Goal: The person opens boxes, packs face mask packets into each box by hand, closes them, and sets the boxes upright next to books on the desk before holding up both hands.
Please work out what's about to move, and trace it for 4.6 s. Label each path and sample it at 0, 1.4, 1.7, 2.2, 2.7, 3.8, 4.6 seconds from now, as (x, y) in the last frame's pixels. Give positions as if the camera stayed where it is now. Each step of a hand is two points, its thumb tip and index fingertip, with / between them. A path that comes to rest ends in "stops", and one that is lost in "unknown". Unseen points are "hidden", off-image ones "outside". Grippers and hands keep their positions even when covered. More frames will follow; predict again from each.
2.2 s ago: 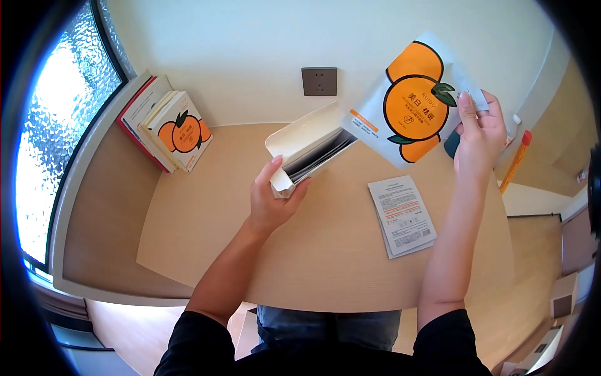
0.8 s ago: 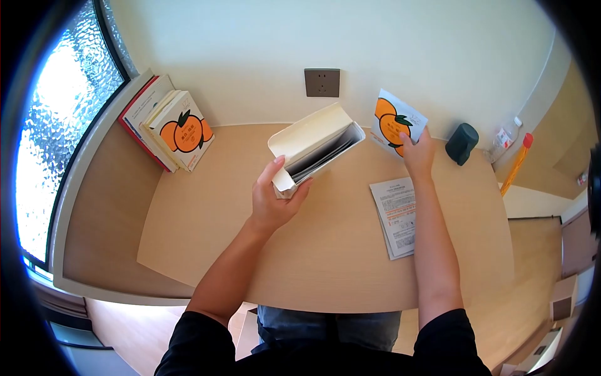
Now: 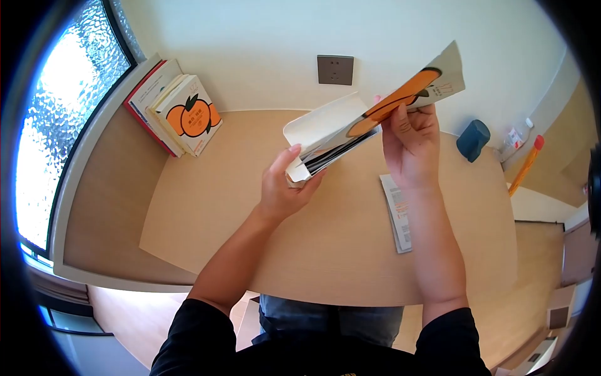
face mask packet with orange print: (397, 212) (397, 212) (423, 200) (426, 201) (394, 194) (422, 167) (539, 97)
face mask packet with orange print: hidden hidden (395, 234) (398, 226) (383, 200) (406, 184) (406, 184)
right hand: (400, 105)/(405, 93) (393, 167)/(413, 168) (377, 181)/(376, 184) (384, 170)/(382, 172) (380, 154)/(383, 155) (401, 167)/(404, 163) (466, 104)/(460, 80)

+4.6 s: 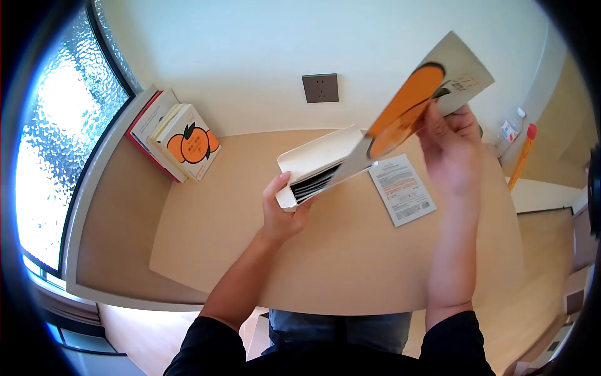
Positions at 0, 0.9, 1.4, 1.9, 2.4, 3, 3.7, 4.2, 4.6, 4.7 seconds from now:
white face mask box with orange print: (317, 171) (327, 184) (328, 184) (326, 172) (323, 172) (320, 171) (328, 174) stops
face mask packet with orange print: (413, 108) (347, 136) (343, 137) (319, 180) (314, 183) (314, 181) hidden hidden hidden hidden
face mask packet with orange print: (402, 190) (402, 190) (402, 190) (402, 190) (402, 190) (402, 190) (402, 190) (411, 181) (412, 109) (416, 94)
right hand: (436, 109)/(428, 86) (368, 123)/(362, 113) (364, 125)/(359, 115) (390, 118)/(373, 118) (344, 172)/(344, 166) (356, 169)/(347, 168) (389, 153)/(394, 150) (389, 181)/(391, 179) (431, 105)/(429, 100) (449, 90)/(445, 81)

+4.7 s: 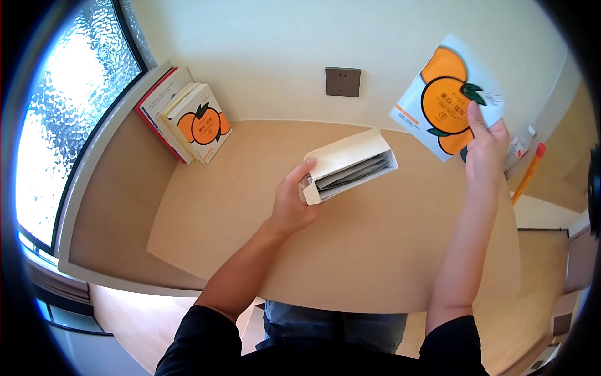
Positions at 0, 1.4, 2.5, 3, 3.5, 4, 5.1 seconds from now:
face mask packet with orange print: (448, 100) (383, 139) (350, 178) (342, 178) (344, 179) (341, 181) (339, 177)
right hand: (475, 101)/(471, 91) (407, 132)/(395, 121) (377, 172)/(378, 170) (372, 173)/(369, 171) (371, 172)/(369, 171) (377, 175)/(370, 177) (373, 169)/(362, 171)

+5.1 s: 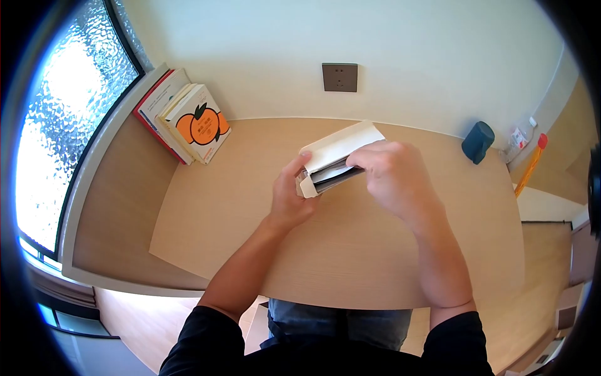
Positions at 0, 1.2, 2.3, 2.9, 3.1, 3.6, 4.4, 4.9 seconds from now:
left hand: (324, 182)/(306, 154) (327, 179)/(309, 151) (330, 186)/(311, 158) (328, 187)/(311, 158) (328, 188)/(314, 158) (323, 184)/(296, 149) (313, 177)/(295, 148) (315, 174)/(296, 149)
right hand: (371, 164)/(360, 166) (360, 166)/(357, 171) (380, 163)/(380, 164) (362, 169)/(360, 169) (361, 171)/(358, 172) (402, 138)/(400, 119) (379, 128)/(375, 140) (373, 138)/(360, 124)

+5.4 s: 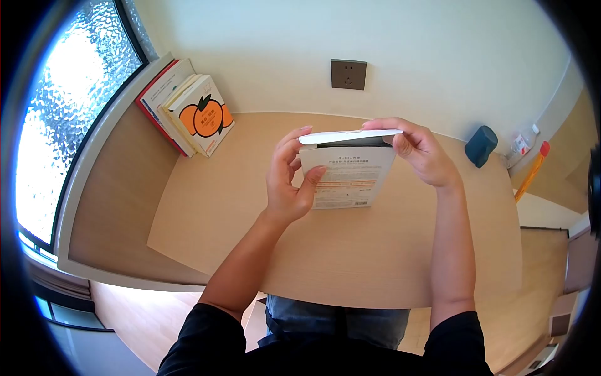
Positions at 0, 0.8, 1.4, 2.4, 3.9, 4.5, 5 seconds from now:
white face mask box with orange print: (347, 170) (346, 171) (346, 170) (345, 170) (313, 145) (311, 141) (223, 122)
left hand: (322, 167)/(304, 137) (319, 166)/(313, 144) (322, 168)/(310, 140) (320, 167)/(304, 127) (313, 168)/(293, 141) (301, 162)/(292, 140) (231, 150)/(211, 150)
right hand: (391, 136)/(368, 127) (381, 142)/(361, 130) (377, 141)/(359, 133) (382, 133)/(361, 132) (345, 191)/(376, 126) (331, 176)/(333, 151) (335, 179)/(335, 160)

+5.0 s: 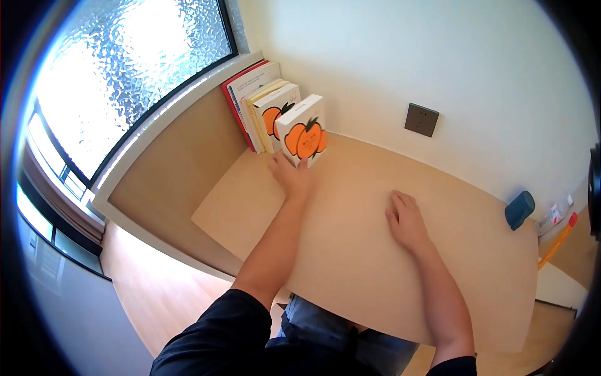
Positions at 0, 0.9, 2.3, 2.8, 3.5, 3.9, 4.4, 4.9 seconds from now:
white face mask box with orange print: (302, 133) (286, 121) (293, 120) (314, 117) stops
left hand: (304, 160)/(285, 154) (293, 137)/(258, 132) (296, 143)/(262, 139) outside outside outside (425, 199)/(525, 170) (429, 150)/(503, 135)
right hand: (390, 212)/(394, 194) (388, 210)/(391, 195) (432, 181)/(435, 162) unknown

